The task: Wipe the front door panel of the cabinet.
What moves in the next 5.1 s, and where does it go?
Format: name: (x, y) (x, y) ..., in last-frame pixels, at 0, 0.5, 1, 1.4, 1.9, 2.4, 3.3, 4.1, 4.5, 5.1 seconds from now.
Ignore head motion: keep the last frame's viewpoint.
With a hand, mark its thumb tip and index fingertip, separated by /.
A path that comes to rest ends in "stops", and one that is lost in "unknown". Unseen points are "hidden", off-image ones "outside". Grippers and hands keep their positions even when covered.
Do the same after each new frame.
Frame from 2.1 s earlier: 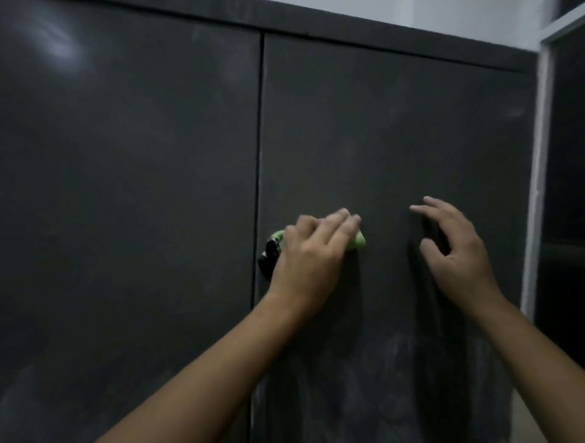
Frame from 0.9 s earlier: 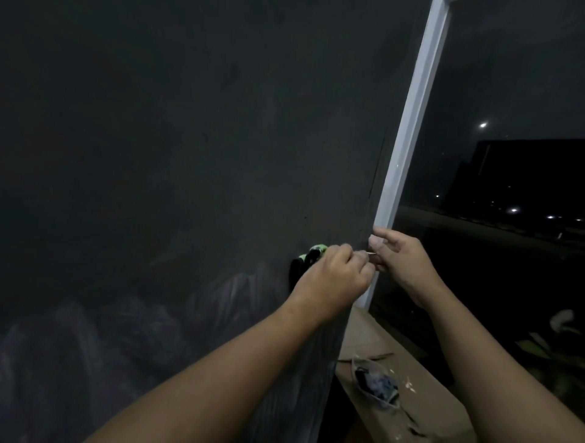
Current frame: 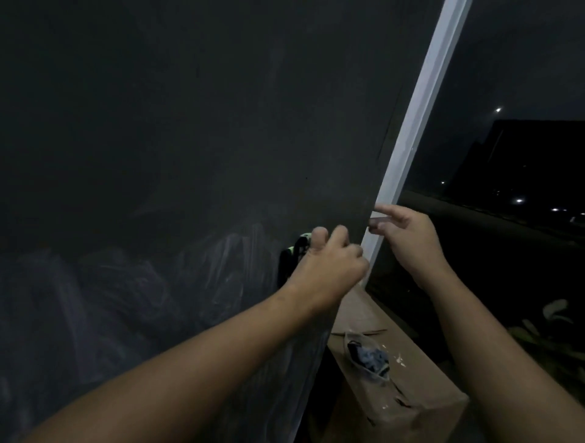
green cloth with black trim: (302, 250) (344, 132) (331, 35) (186, 59) outside (167, 179) (184, 205) (237, 191) outside (135, 45)
left hand: (342, 278)/(353, 269) (349, 137)/(355, 104) (160, 83)/(214, 55) (31, 36)/outside outside/(58, 22) outside/(51, 36) (65, 122)/(104, 75) (128, 144)/(155, 107) (64, 79)/outside outside
right hand: (380, 223)/(372, 204) (288, 196)/(352, 118) (321, 66)/outside (173, 80)/(123, 32) outside (163, 202)/(99, 187) (179, 227)/(148, 198) (234, 201)/(212, 173) outside (100, 72)/(65, 11)

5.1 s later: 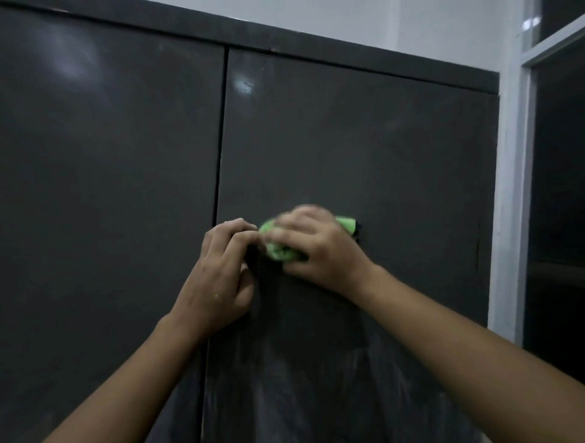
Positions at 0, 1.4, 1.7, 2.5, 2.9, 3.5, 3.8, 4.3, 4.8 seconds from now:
green cloth with black trim: (300, 237) (397, 331) (397, 391) (360, 348) (294, 427) (246, 408) (255, 381) (199, 437) outside
left hand: (241, 269)/(258, 235) (301, 322)/(314, 279) (307, 319)/(321, 280) (281, 322)/(300, 291) (248, 330)/(267, 310) (205, 340)/(226, 317) (178, 357)/(226, 319) (150, 359)/(199, 322) (52, 343)/(82, 296)
right hand: (284, 255)/(271, 231) (393, 325)/(388, 306) (389, 390)/(378, 375) (359, 347)/(352, 319) (286, 429)/(269, 424) (226, 410)/(222, 398) (248, 370)/(244, 351) (184, 442)/(166, 439) outside

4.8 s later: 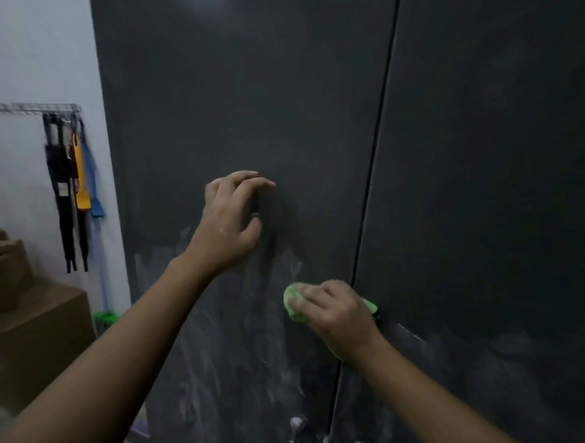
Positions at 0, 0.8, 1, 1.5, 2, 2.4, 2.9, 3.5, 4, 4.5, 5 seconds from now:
green cloth with black trim: (313, 306) (274, 306) (279, 276) (230, 280) (206, 226) (192, 274) (164, 227) (140, 249) (134, 172) (138, 246) (162, 157)
left hand: (252, 216)/(268, 183) (213, 219)/(211, 173) (179, 208)/(180, 166) (177, 209)/(174, 170) (152, 213)/(152, 175) (151, 213)/(151, 175) (140, 215)/(136, 220) (158, 259)/(152, 232) (132, 160)/(123, 141) (149, 259)/(152, 237) (174, 160)/(181, 139)
right hand: (302, 300)/(293, 297) (264, 304)/(256, 297) (279, 268)/(273, 254) (220, 278)/(213, 273) (203, 215)/(200, 206) (169, 284)/(165, 279) (152, 229)/(165, 212) (196, 233)/(178, 212) (193, 239)/(180, 213) (193, 235)/(181, 213) (195, 222)/(199, 196)

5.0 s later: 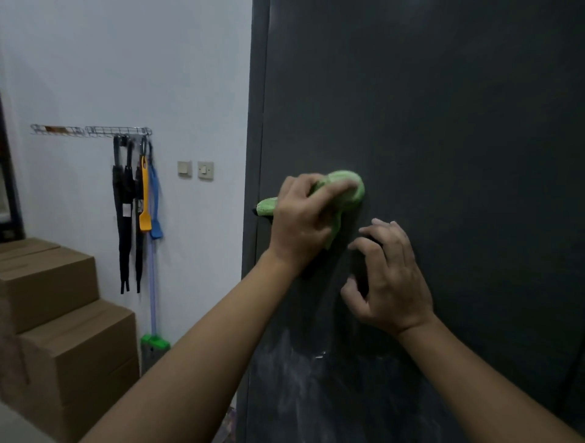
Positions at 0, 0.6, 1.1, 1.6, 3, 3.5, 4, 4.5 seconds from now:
green cloth with black trim: (320, 196) (290, 254) (458, 273) (484, 214) outside outside outside outside
left hand: (333, 201)/(348, 177) (281, 258)/(306, 233) (467, 268)/(482, 248) (461, 216)/(482, 172) outside outside outside outside
right hand: (351, 274)/(355, 243) (414, 287)/(396, 271) outside outside outside outside outside outside

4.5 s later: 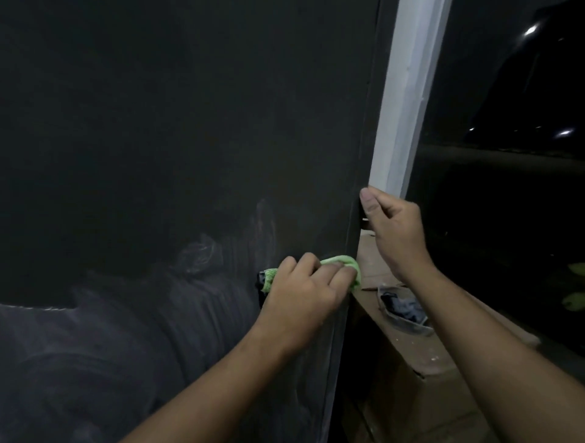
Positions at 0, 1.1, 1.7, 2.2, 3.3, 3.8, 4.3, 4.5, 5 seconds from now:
green cloth with black trim: (315, 273) (218, 297) (275, 284) (254, 307) (166, 293) (131, 328) (60, 359) outside (6, 380)
left hand: (333, 281)/(345, 270) (211, 287)/(213, 251) (287, 293)/(293, 256) (266, 308)/(264, 286) outside outside outside outside outside
right hand: (366, 193)/(350, 197) (316, 247)/(355, 204) (297, 266)/(352, 212) (210, 369)/(269, 273) (202, 309)/(146, 296) (146, 337)/(83, 347) (66, 376)/outside (42, 340)/outside outside

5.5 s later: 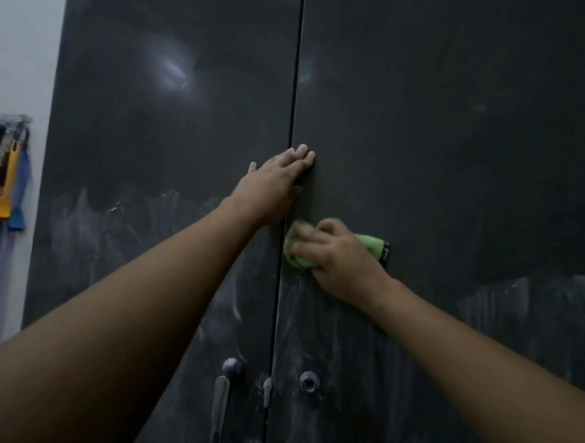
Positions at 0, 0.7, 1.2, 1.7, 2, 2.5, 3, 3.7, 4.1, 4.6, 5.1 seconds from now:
green cloth with black trim: (324, 247) (354, 286) (377, 251) (320, 294) (334, 272) (370, 281) (398, 298) (443, 238) (431, 300) (473, 259) (453, 282)
left hand: (297, 185)/(310, 148) (297, 193)/(311, 152) (307, 200)/(312, 159) (307, 214)/(310, 167) (302, 222)/(309, 174) (301, 223)/(310, 177) (306, 230)/(313, 181) (370, 252)/(376, 216) (370, 254)/(378, 220) (365, 260)/(378, 219) (443, 249)/(426, 233)
right hand: (317, 259)/(291, 252) (352, 307)/(323, 299) (350, 270)/(344, 234) (306, 329)/(285, 321) (338, 276)/(314, 259) (374, 281)/(353, 265) (406, 311)/(381, 294) (449, 249)/(427, 217) (449, 308)/(402, 284) (453, 268)/(466, 240) (451, 259)/(455, 235)

